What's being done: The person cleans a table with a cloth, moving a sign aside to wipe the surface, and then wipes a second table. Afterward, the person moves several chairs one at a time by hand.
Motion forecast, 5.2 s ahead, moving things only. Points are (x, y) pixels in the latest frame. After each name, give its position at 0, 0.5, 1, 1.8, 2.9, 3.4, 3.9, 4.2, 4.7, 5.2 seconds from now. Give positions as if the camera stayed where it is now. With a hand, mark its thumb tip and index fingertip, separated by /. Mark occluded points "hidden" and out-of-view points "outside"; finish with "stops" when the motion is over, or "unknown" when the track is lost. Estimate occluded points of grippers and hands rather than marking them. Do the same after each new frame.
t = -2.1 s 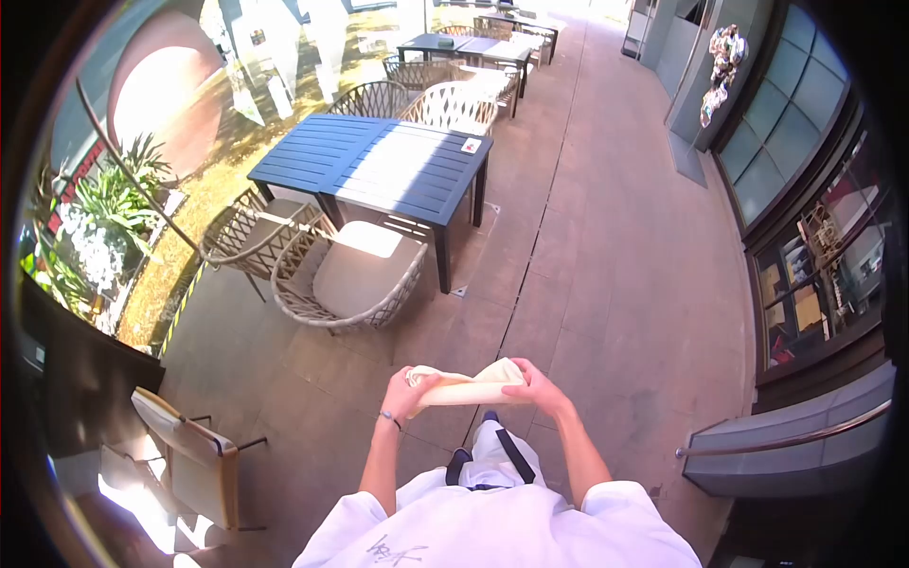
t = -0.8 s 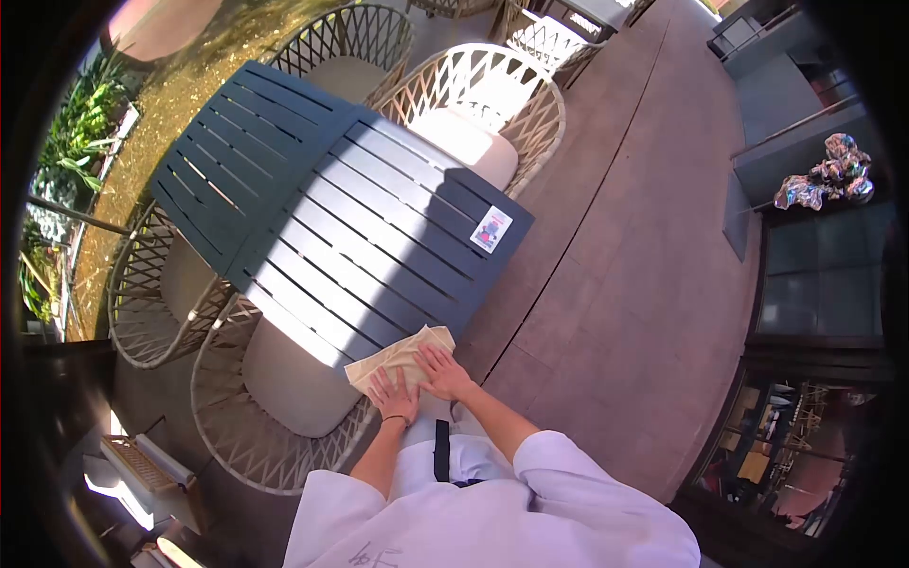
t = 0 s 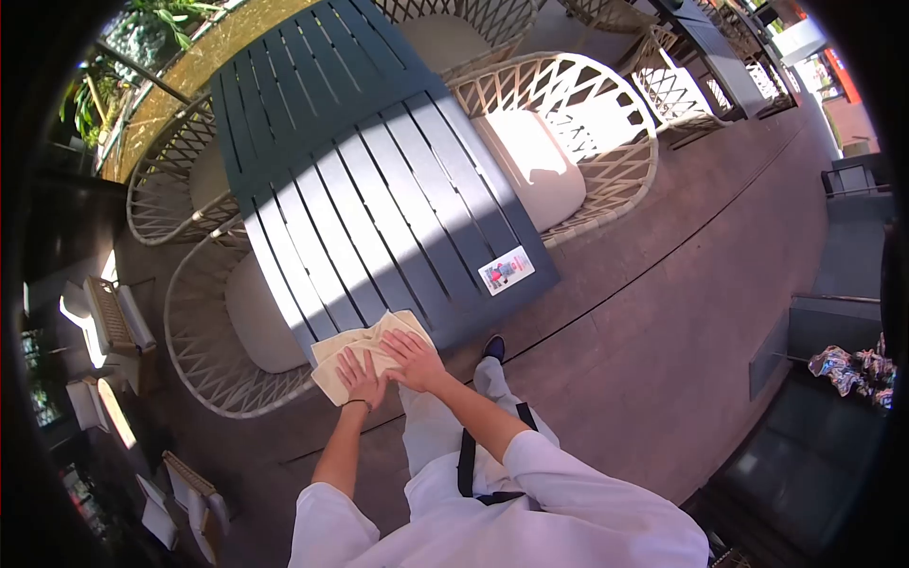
pale yellow cloth: (369, 351) (435, 300) (430, 297) (435, 293) (603, 223) (621, 200) (621, 165) (633, 145) (634, 144) (597, 163)
left hand: (388, 370)/(365, 349) (442, 330)/(430, 303) (436, 328)/(426, 300) (437, 329)/(428, 300) (596, 212)/(588, 220) (623, 187)/(609, 196) (619, 151)/(608, 169) (643, 131)/(635, 147) (637, 134)/(630, 149) (588, 165)/(574, 181)
right hand: (388, 374)/(383, 341) (465, 314)/(458, 285) (456, 309)/(447, 279) (461, 307)/(451, 278) (612, 190)/(604, 187) (628, 175)/(621, 173) (619, 136)/(608, 140) (623, 133)/(614, 137) (626, 126)/(618, 129) (588, 131)/(595, 134)

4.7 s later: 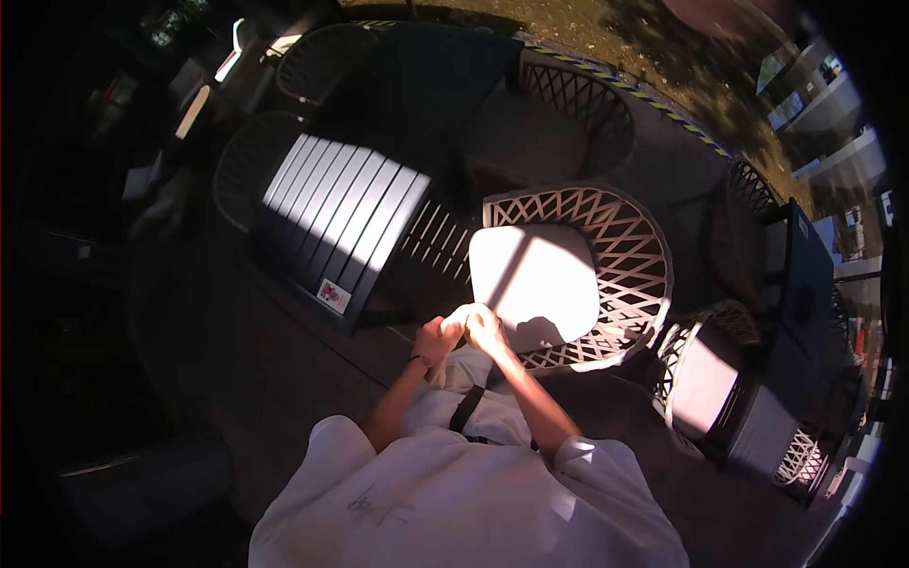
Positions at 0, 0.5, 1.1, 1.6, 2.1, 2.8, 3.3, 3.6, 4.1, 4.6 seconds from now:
pale yellow cloth: (454, 329) (415, 308) (371, 242) (390, 173) (440, 88) (461, 54) (422, 123) stops
left hand: (458, 325)/(446, 328) (405, 300)/(399, 301) (376, 261)/(366, 251) (390, 194)/(381, 182) (440, 107)/(432, 98) (457, 64)/(455, 57) (434, 153)/(415, 136) stops
right hand: (472, 314)/(467, 310) (432, 283)/(445, 292) (375, 256)/(378, 231) (393, 175)/(393, 157) (441, 88)/(443, 75) (464, 57)/(469, 45) (420, 128)/(421, 111) (419, 135)/(420, 120) stops

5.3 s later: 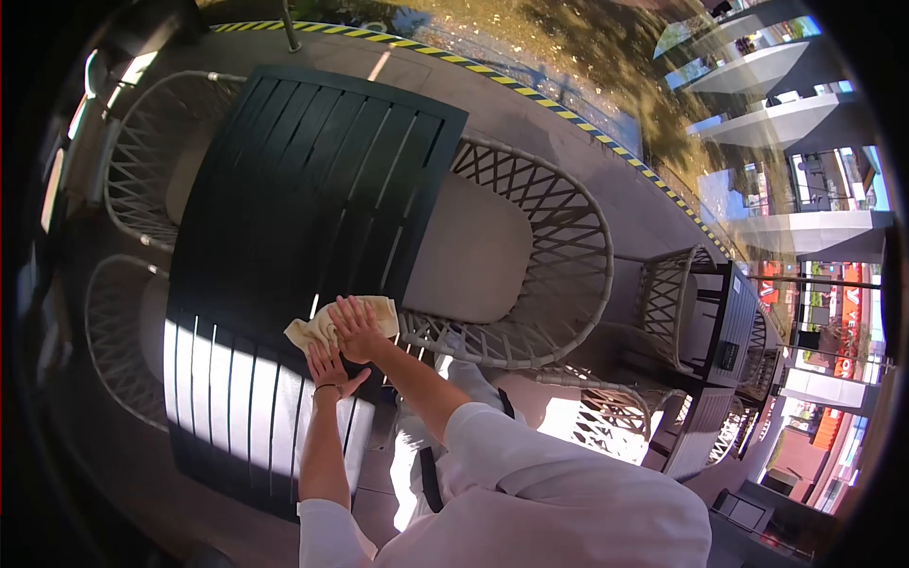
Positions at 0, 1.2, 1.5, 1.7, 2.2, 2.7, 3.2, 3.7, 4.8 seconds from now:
pale yellow cloth: (339, 324) (350, 322) (351, 321) (351, 322) (364, 306) (374, 266) (366, 273) (363, 276) (413, 142)
left hand: (370, 371)/(328, 342) (390, 354)/(341, 332) (392, 360)/(344, 335) (393, 359)/(344, 333) (402, 336)/(356, 318) (415, 306)/(373, 278) (413, 313)/(375, 277) (410, 313)/(372, 277) (449, 135)/(416, 147)
right hand: (336, 338)/(330, 307) (386, 339)/(355, 313) (384, 351)/(353, 316) (386, 361)/(355, 314) (396, 296)/(372, 283) (405, 236)/(400, 231) (399, 242)/(395, 234) (389, 238)/(396, 243) (425, 104)/(421, 101)

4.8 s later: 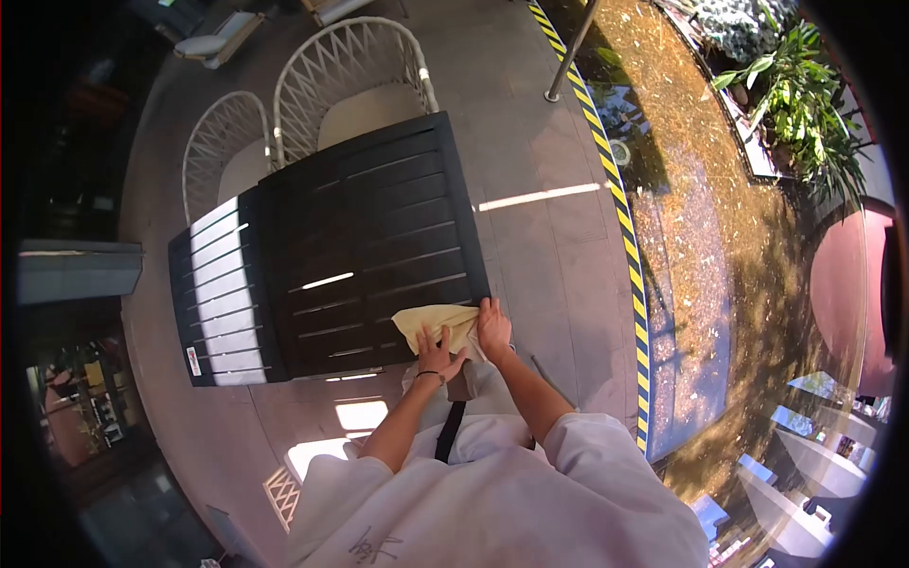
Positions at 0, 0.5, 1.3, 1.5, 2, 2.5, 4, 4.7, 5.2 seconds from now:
pale yellow cloth: (439, 328) (450, 314) (427, 250) (407, 202) (394, 143) (413, 191) (433, 151) stops
left hand: (466, 352)/(445, 328) (471, 336)/(453, 317) (444, 255)/(415, 255) (429, 199)/(394, 213) (409, 152)/(386, 151) (436, 205)/(411, 203) (460, 134)/(432, 156) (457, 126)/(432, 148) (459, 123)/(433, 150)
right hand: (483, 314)/(484, 308) (467, 333)/(462, 308) (441, 250)/(425, 235) (415, 194)/(397, 186) (407, 143)/(388, 130) (439, 195)/(408, 188) (437, 119)/(429, 132) stops

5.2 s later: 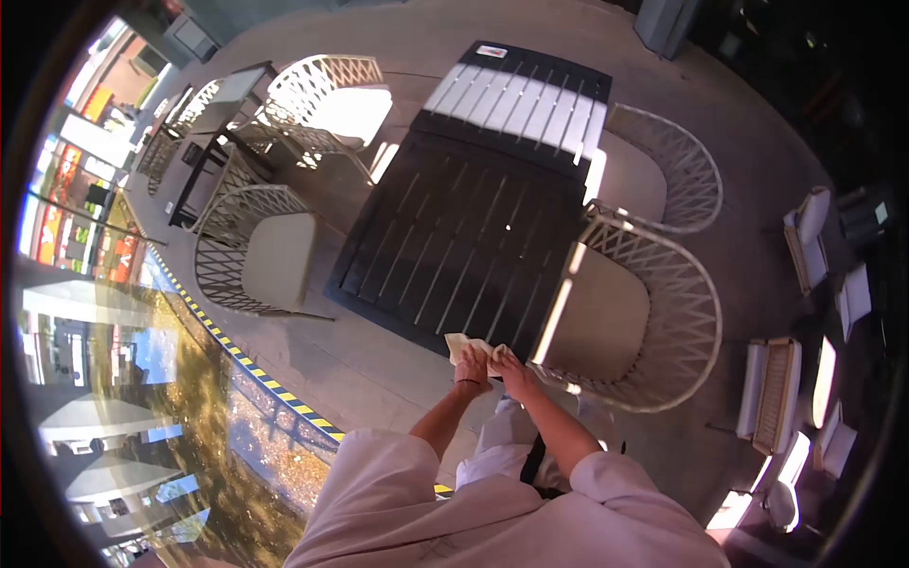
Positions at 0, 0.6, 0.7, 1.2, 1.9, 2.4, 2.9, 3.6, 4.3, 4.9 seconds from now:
pale yellow cloth: (477, 352) (476, 351) (478, 352) (484, 356) (481, 352) (480, 347) (485, 339) (542, 170) (550, 182) (547, 200)
left hand: (487, 388)/(482, 352) (481, 386)/(485, 350) (479, 384)/(485, 349) (480, 386)/(485, 351) (488, 383)/(486, 349) (502, 360)/(484, 347) (509, 348)/(488, 338) (562, 185)/(539, 171) (569, 197)/(546, 186) (569, 214)/(544, 205)
right hand: (504, 371)/(493, 362) (500, 372)/(493, 362) (500, 372)/(494, 361) (494, 370)/(491, 357) (500, 375)/(495, 356) (508, 361)/(498, 345) (514, 337)/(502, 328) (560, 182)/(557, 162) (555, 196)/(553, 173) (555, 220)/(548, 194)

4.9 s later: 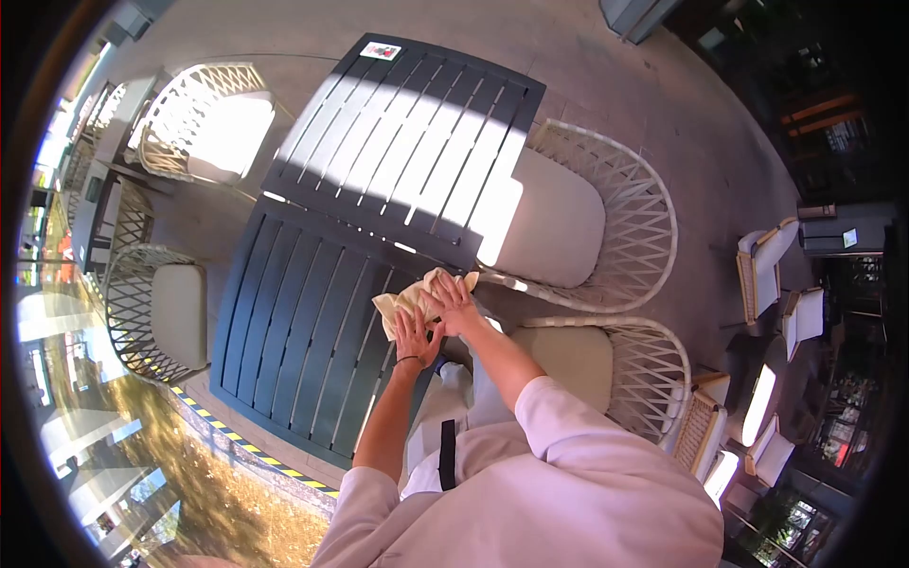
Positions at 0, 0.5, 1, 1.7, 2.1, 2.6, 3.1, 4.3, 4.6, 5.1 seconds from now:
pale yellow cloth: (419, 301) (421, 279) (496, 138) (504, 105) (497, 102) (500, 50) outside outside outside (210, 1)
left hand: (443, 327)/(415, 306) (454, 291)/(420, 280) (510, 159)/(500, 155) (534, 112)/(507, 104) (523, 115)/(499, 106) (514, 64)/(502, 60) outside outside outside (202, 12)/(209, 15)
right hand: (428, 327)/(422, 290) (437, 289)/(426, 261) (518, 139)/(508, 121) (533, 113)/(516, 96) (521, 96)/(498, 88) (509, 40)/(493, 37) outside outside outside outside

